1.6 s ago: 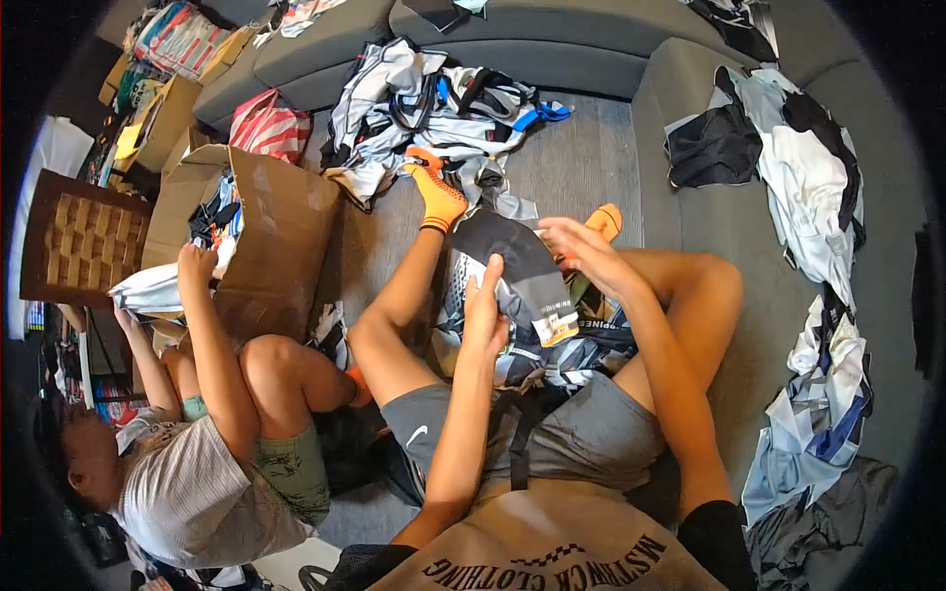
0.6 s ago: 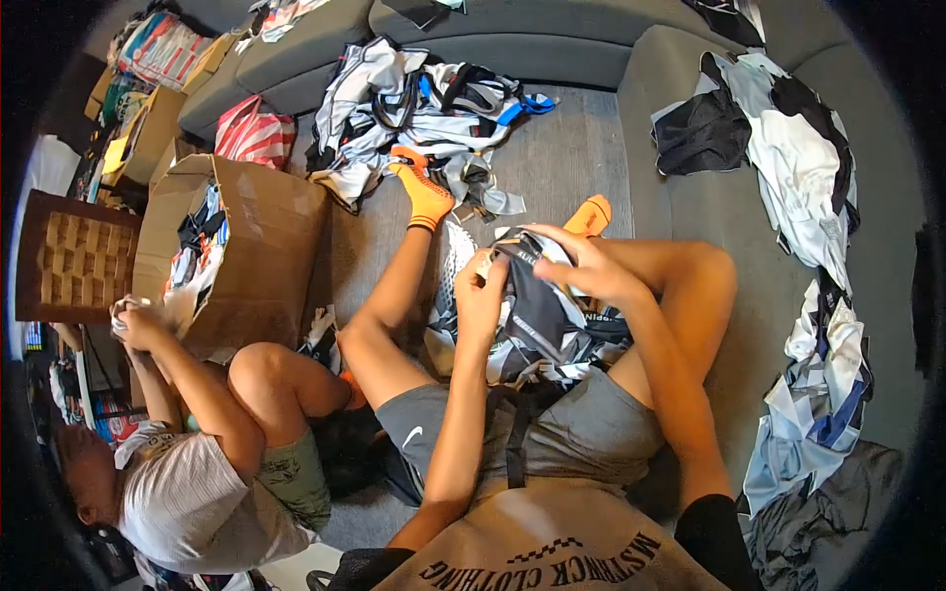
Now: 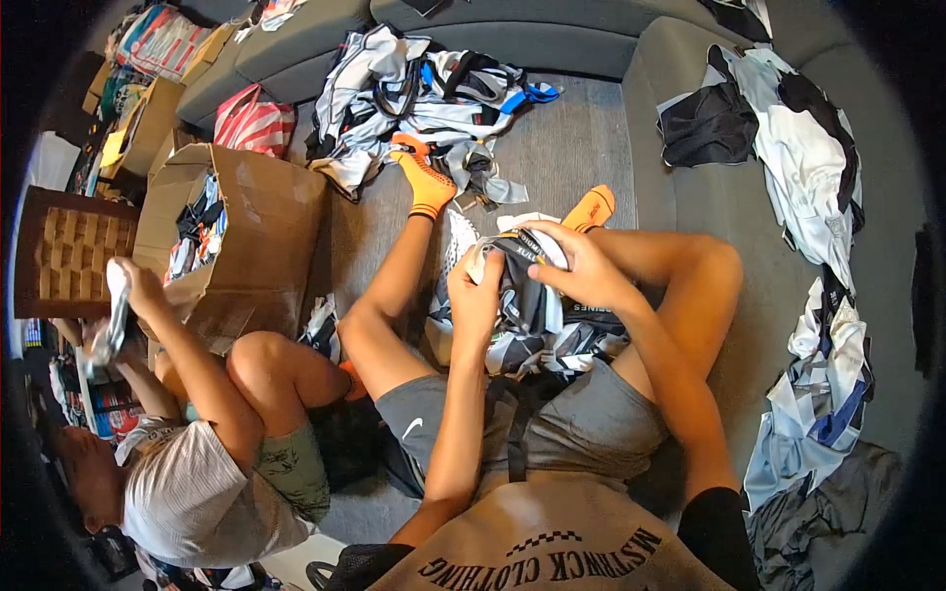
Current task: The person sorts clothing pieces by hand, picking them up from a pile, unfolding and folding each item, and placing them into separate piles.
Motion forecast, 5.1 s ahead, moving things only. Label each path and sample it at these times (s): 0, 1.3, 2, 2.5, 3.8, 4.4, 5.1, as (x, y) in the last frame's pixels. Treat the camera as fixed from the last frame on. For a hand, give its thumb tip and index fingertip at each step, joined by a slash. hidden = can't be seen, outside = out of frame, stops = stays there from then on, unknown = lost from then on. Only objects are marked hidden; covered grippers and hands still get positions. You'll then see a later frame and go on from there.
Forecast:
pale blue fabric piece: hidden (547, 253) (537, 234) (540, 267) (545, 384) hidden hidden
orange printed fabric piece: (511, 239) (509, 319) (488, 296) (490, 297) (406, 305) (435, 265) (469, 244)
charcoal gradient fabric panel: (522, 293) hidden hidden hidden hidden hidden (478, 282)
left hand: (495, 259)/(503, 261) (481, 269)/(492, 262) (466, 272)/(476, 263) (471, 268)/(479, 262) (353, 288)/(352, 280) (420, 270)/(429, 255) (431, 264)/(440, 253)
right hand: (535, 270)/(525, 229) (572, 221)/(568, 236) (585, 211)/(579, 217) (557, 241)/(555, 246) (533, 309)/(524, 295) (462, 258)/(443, 213) (522, 236)/(514, 227)

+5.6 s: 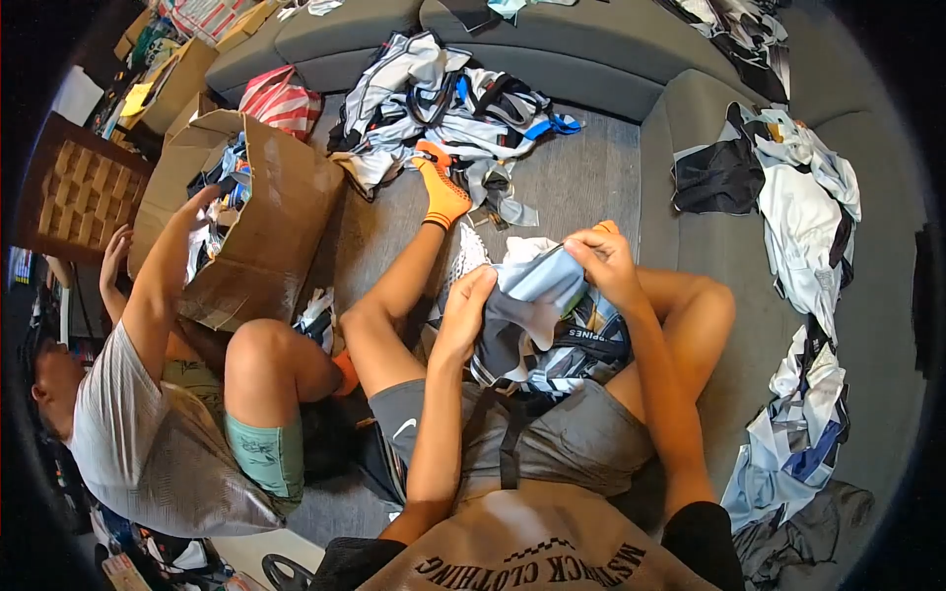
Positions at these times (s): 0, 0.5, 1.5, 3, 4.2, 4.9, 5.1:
orange printed fabric piece: hidden hidden (490, 326) (522, 277) (582, 274) (589, 303) (595, 266)
charcoal gradient fabric panel: (507, 328) (501, 318) (464, 326) (508, 332) (510, 322) (472, 332) (471, 324)
left hand: (492, 278)/(502, 283) (497, 281)/(498, 282) (447, 287)/(437, 283) (510, 275)/(515, 278) (520, 286)/(527, 291) (488, 310)/(485, 318) (488, 317)/(488, 321)
right hand: (570, 250)/(562, 249) (554, 271)/(544, 260) (511, 305)/(507, 292) (539, 288)/(536, 287) (606, 253)/(599, 256) (602, 310)/(601, 310) (571, 143)/(574, 141)

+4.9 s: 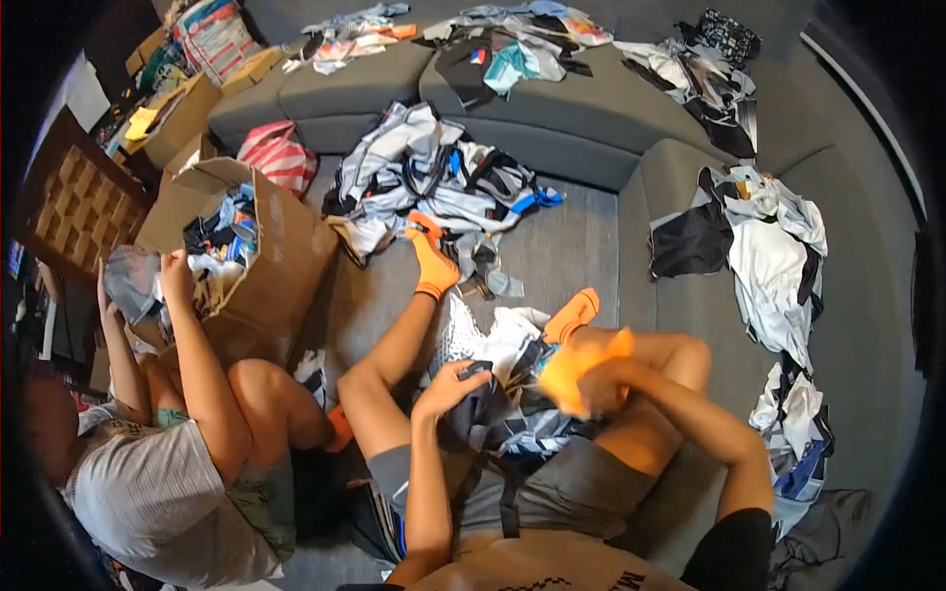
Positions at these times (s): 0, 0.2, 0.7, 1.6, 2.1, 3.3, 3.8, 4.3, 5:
orange printed fabric piece: (579, 366) (585, 334) hidden hidden hidden hidden hidden hidden hidden
charcoal gradient fabric panel: (473, 396) (474, 390) (516, 383) (588, 326) (602, 336) (614, 334) (660, 276) (783, 297) (783, 297)
white fabric panel: hidden hidden hidden (504, 346) (497, 351) (541, 360) (517, 345) (533, 354) (557, 355)
left hand: (488, 377)/(485, 384) (487, 383)/(486, 387) (511, 365)/(511, 366) (508, 361)/(510, 357) (509, 362)/(511, 352) (560, 375)/(560, 358) (530, 363)/(530, 346) (546, 371)/(543, 328) (508, 383)/(500, 308)
right hand: (592, 372)/(591, 372) (566, 226)/(568, 224) (535, 347)/(515, 321) (600, 294)/(595, 293) (596, 287)/(588, 286) (617, 279)/(600, 272) (694, 267)/(690, 256) (660, 294)/(655, 265) (589, 337)/(583, 336)

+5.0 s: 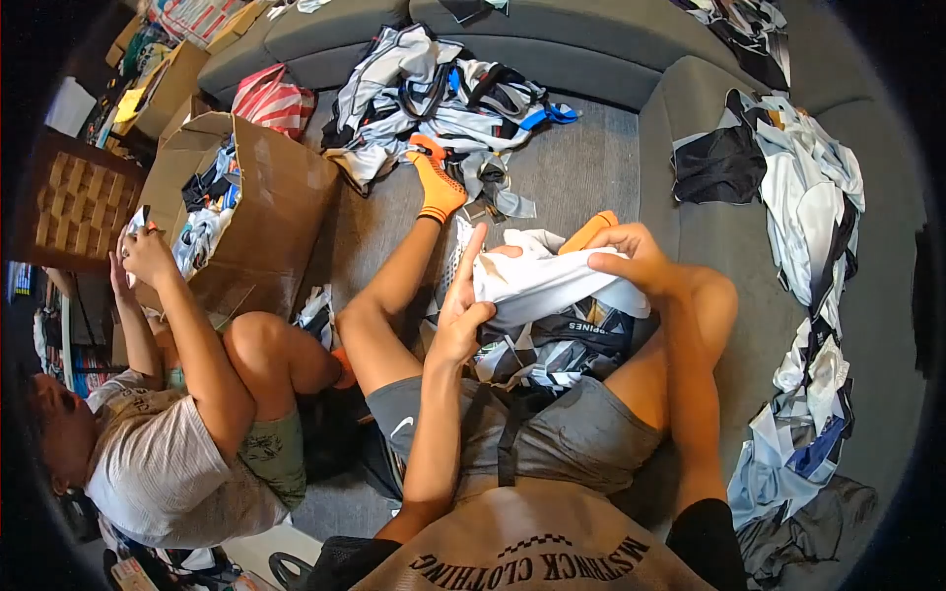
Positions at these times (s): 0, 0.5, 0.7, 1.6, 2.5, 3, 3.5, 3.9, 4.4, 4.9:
white fabric panel: (554, 285) (556, 287) (568, 276) (585, 294) (582, 250) (586, 306) (600, 299) (605, 299) (566, 281) (832, 169)
dark gray and white lettered fabric piece: hidden hidden hidden (514, 255) (516, 218) (524, 247) (546, 281) (543, 278) (426, 275) (471, 283)
left hand: (494, 317)/(485, 229) (494, 312)/(485, 238) (504, 316)/(516, 256) (483, 269)/(525, 256) (507, 223)/(536, 210) (505, 257)/(536, 251) (549, 272)/(565, 259) (541, 272)/(548, 254) (413, 271)/(422, 259) (466, 263)/(472, 252)
right hand: (593, 265)/(586, 263) (593, 251)/(585, 252) (601, 228)/(592, 226) (589, 231)/(583, 233) (610, 232)/(604, 233) (584, 248)/(575, 234) (578, 250)/(579, 257) (580, 251)/(585, 259) (598, 248)/(586, 240) (773, 231)/(774, 219)

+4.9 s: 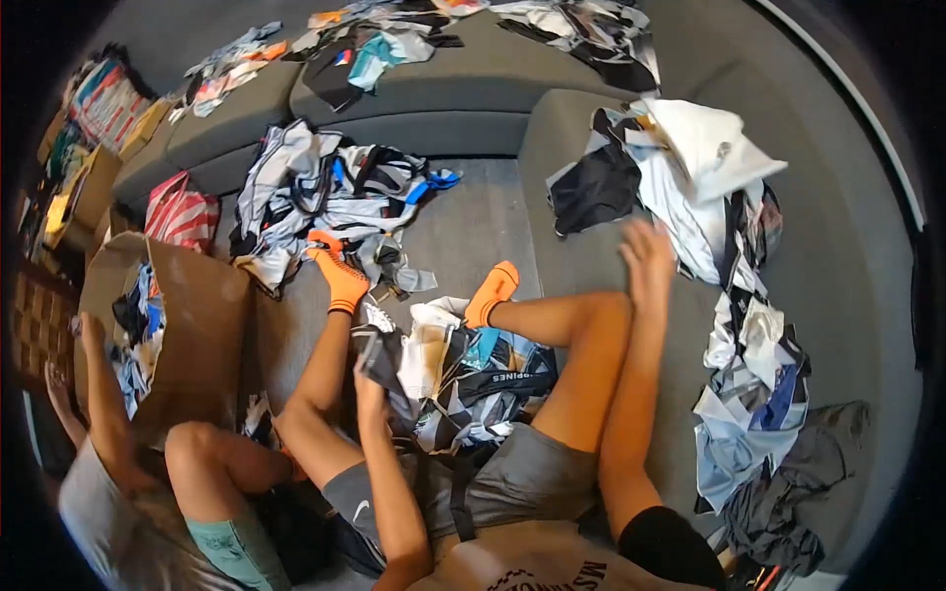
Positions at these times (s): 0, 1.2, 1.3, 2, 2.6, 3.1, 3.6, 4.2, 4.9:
white fabric panel: (709, 148) (689, 179) stops
dark gray and white lettered fabric piece: (384, 366) (761, 402) (759, 411) (749, 405) stops
heap of blue and white fabric pieces: (754, 402) (735, 414) (735, 420) (730, 421) (728, 430) (741, 422) stops
gray fabric piece with red dashes: hidden hidden hidden hidden hidden (484, 392) (449, 358) (438, 348) (450, 367)
light blue and black fabric piece: hidden hidden hidden hidden hidden (477, 421) (487, 386) (479, 374) (489, 394)
left hand: (371, 351)/(375, 339) (438, 395)/(441, 396) (445, 399)/(448, 399) (435, 413)/(438, 412) (468, 407)/(459, 408) (467, 400)/(467, 393) (434, 371)/(442, 351) (418, 372)/(428, 356) (453, 393)/(453, 377)
right hand: (652, 235)/(651, 223) (750, 431)/(755, 430) (747, 455)/(750, 455) (738, 337)/(741, 345) (716, 350)/(715, 335) (479, 354)/(462, 331) (485, 349)/(483, 343) (478, 329)/(461, 301) (477, 356)/(455, 346)

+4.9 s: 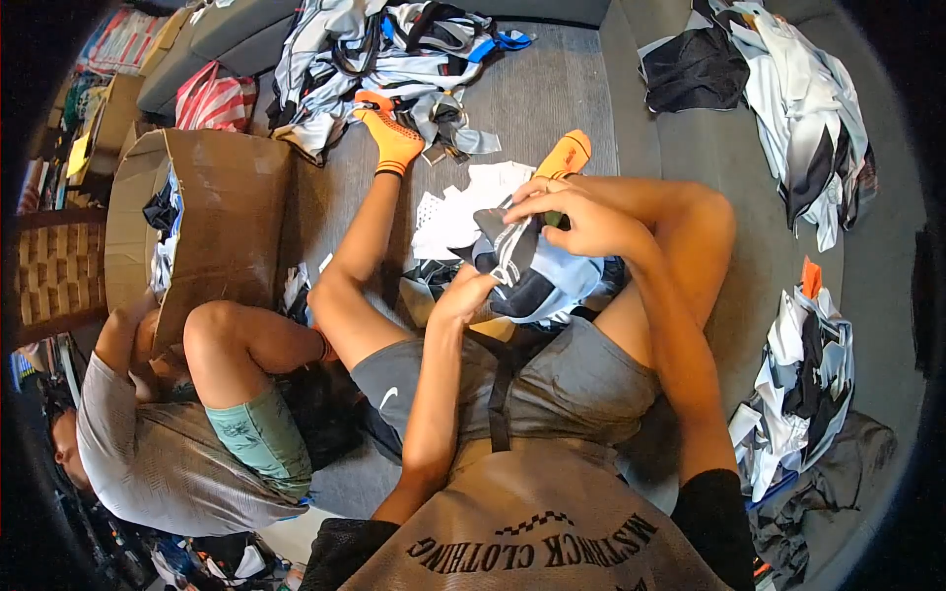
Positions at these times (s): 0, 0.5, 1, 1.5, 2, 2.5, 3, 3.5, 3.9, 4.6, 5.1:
gray fabric piece with red dashes: (507, 241) (499, 247) (520, 251) (528, 211) (530, 209) (486, 257) (572, 125) hidden hidden hidden hidden
light blue and black fabric piece: (550, 281) (539, 292) (495, 271) (495, 271) (495, 271) (506, 260) (511, 255) (504, 252) (520, 273) (495, 224) (502, 230)
left hand: (507, 273)/(510, 254) (481, 286)/(486, 258) (508, 256)/(498, 215) (530, 232)/(518, 235) (532, 241)/(527, 238) (432, 210)/(451, 202) (475, 283)/(465, 273) (482, 283)/(480, 280) (495, 264)/(498, 258) (454, 182)/(460, 178) (467, 189)/(439, 153)
right hand: (543, 231)/(516, 215) (557, 230)/(542, 224) (558, 215)/(561, 214) (556, 180)/(558, 194) (567, 161)/(558, 159) (526, 285)/(527, 266) (670, 53)/(658, 58) (539, 203)/(527, 176) (530, 245)/(500, 230) (517, 227)/(479, 165) (522, 177)/(503, 168)

